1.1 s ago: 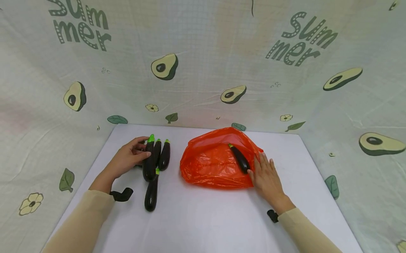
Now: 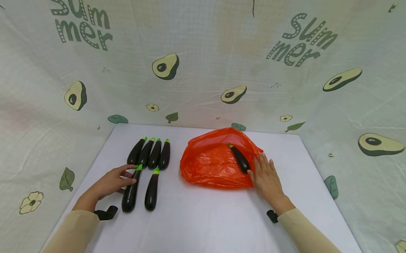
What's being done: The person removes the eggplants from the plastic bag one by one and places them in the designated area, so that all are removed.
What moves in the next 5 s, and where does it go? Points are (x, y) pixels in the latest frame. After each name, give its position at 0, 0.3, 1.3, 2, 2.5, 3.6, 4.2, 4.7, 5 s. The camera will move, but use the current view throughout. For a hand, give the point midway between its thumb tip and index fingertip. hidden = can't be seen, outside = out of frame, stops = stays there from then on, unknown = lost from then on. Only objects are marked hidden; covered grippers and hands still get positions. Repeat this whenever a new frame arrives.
dark purple eggplant with green stem: (131, 190) (133, 191) (138, 190) (139, 191) (140, 191) (143, 188) stops
left hand: (135, 177) (137, 177) (141, 177) (141, 178) (141, 176) (158, 157) (203, 154) (229, 152) (236, 151)

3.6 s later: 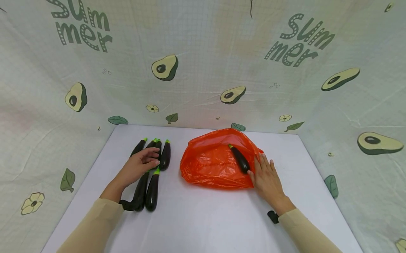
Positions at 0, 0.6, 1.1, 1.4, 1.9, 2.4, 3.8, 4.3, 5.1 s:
dark purple eggplant with green stem: (240, 160) (240, 160) (240, 160) (240, 160) (240, 160) (241, 161) (222, 164) (217, 159) (211, 154)
left hand: (158, 157) (203, 154) (229, 152) (236, 151) (242, 150) (247, 155) (224, 154) (219, 148) (212, 144)

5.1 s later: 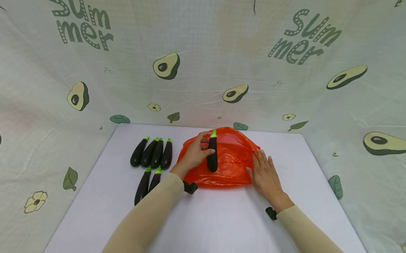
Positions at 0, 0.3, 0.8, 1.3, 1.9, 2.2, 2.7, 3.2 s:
dark purple eggplant with green stem: (213, 153) (206, 152) (190, 152) (159, 155) (128, 178) (127, 185) stops
left hand: (214, 143) (207, 141) (190, 141) (159, 144) (131, 165) (130, 173) (130, 177) (131, 177)

